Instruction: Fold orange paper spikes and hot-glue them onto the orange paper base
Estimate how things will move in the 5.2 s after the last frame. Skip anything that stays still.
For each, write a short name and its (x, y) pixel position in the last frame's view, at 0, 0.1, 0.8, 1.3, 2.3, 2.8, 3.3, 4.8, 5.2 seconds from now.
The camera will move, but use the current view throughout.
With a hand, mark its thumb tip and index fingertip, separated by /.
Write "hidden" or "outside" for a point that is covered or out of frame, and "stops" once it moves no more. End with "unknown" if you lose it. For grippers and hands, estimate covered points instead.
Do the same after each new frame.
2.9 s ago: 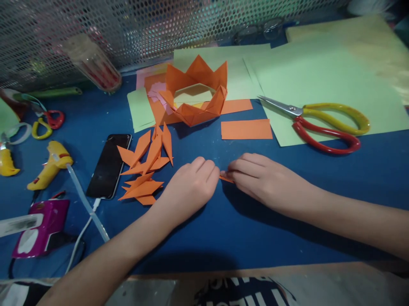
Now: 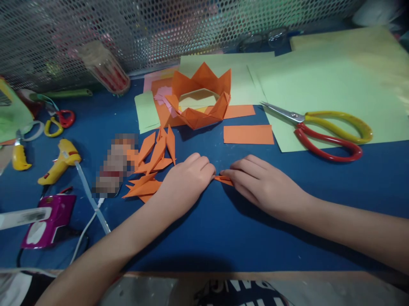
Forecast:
folded orange paper spike: (226, 181) (226, 181) (227, 183) (221, 179) (230, 181) (235, 182) (232, 182) (236, 187) (239, 189)
left hand: (210, 175)/(207, 177) (209, 175)/(207, 178) (210, 171)/(207, 178) (210, 181)/(207, 192) (221, 179)/(219, 182) (224, 180)/(225, 181) (220, 193)/(229, 183) (219, 184)/(222, 170) (220, 186)/(219, 188)
right hand: (231, 181)/(224, 174) (231, 180)/(224, 173) (232, 180)/(227, 179) (233, 181)/(235, 185) unknown

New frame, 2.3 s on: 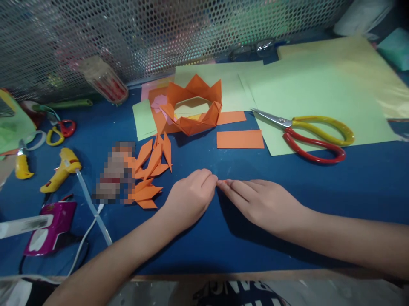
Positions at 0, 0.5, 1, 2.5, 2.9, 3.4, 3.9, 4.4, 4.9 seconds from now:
folded orange paper spike: (223, 185) (227, 186) (225, 186) (228, 191) (231, 193) (200, 171) (186, 164) (176, 159) (174, 163)
orange paper rectangle: (240, 139) (240, 139) (240, 139) (240, 139) (240, 139) (240, 139) (245, 137) (245, 138) (247, 134)
left hand: (214, 183)/(212, 186) (216, 184)/(218, 185) (213, 197)/(222, 187) (212, 188)/(215, 175) (213, 190)/(213, 192) (181, 174)/(186, 167) (180, 174)/(181, 166) (182, 177)/(184, 172) (237, 261)/(247, 262)

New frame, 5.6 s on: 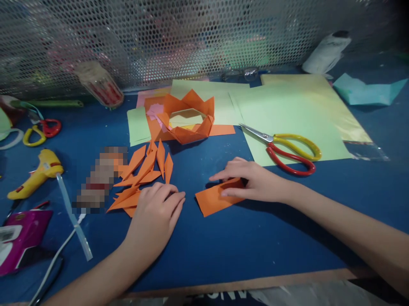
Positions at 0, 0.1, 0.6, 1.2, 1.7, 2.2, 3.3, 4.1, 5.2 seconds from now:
orange paper rectangle: (220, 196) (221, 197) (221, 197) (221, 197) (221, 197) (221, 197) (221, 197) (221, 200) (217, 212)
left hand: (181, 198)/(185, 197) (182, 198)/(185, 199) (170, 187)/(171, 192) (203, 220)/(202, 213) (214, 244)/(219, 217) (211, 241)/(218, 219) (211, 240)/(216, 219) (219, 219)/(210, 190) (204, 208)/(214, 194)
right hand: (223, 195)/(210, 182) (222, 187)/(211, 177) (210, 162)/(212, 159) (237, 134)/(235, 140) (228, 143)/(227, 148) (233, 152)/(233, 157) (238, 139)/(238, 148) unknown

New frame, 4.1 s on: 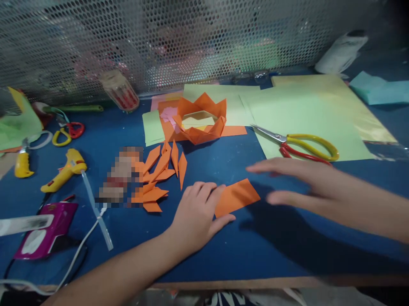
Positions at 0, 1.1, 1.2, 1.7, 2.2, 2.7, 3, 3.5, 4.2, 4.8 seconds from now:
orange paper rectangle: (235, 197) (232, 208) (230, 208) (232, 201) (233, 197) stops
left hand: (234, 216)/(224, 187) (218, 205)/(229, 191) (218, 203)/(228, 190) (204, 199)/(216, 205) (209, 199)/(220, 198) (216, 222)/(230, 210) (214, 223)/(232, 211) (214, 222)/(231, 211) (213, 221)/(225, 210) (218, 216)/(218, 204)

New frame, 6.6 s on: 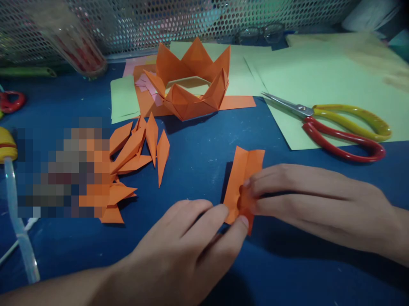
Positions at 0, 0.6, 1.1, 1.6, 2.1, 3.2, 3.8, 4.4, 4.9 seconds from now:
orange paper rectangle: (244, 189) (241, 190) (239, 194) (240, 193) (239, 193) (239, 196) (266, 231) (269, 230) (271, 252)
left hand: (220, 240)/(243, 224) (215, 226)/(228, 220) (217, 228)/(226, 228) (213, 258)/(232, 229) (215, 253)/(227, 226) (209, 255)/(225, 228) (212, 257)/(226, 232) (208, 253)/(234, 222) (207, 252)/(237, 221)
right hand: (274, 204)/(256, 212) (254, 222)/(243, 216) (246, 216)/(239, 216) (239, 216)/(247, 224) (238, 214)/(248, 226) (236, 211)/(244, 212) (252, 214)/(240, 212) (256, 210)/(235, 197) (252, 209)/(233, 191)

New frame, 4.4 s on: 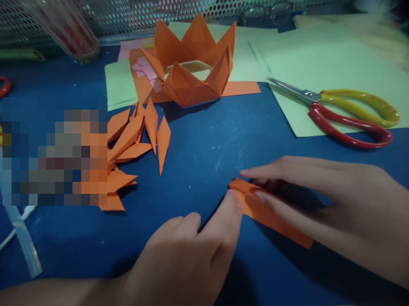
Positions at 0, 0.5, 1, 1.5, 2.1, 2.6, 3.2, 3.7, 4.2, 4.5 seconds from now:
orange paper rectangle: (273, 214) (276, 235) (283, 234) (282, 234) (282, 235) (282, 235) (278, 225) stops
right hand: (261, 194)/(239, 183) (257, 194)/(236, 177) (265, 189)/(237, 191) (285, 203)/(238, 207) (275, 197)/(239, 197) (271, 196)/(242, 194) (252, 189)/(235, 179) (264, 194)/(233, 186) (256, 190)/(232, 178) (255, 191)/(231, 176)

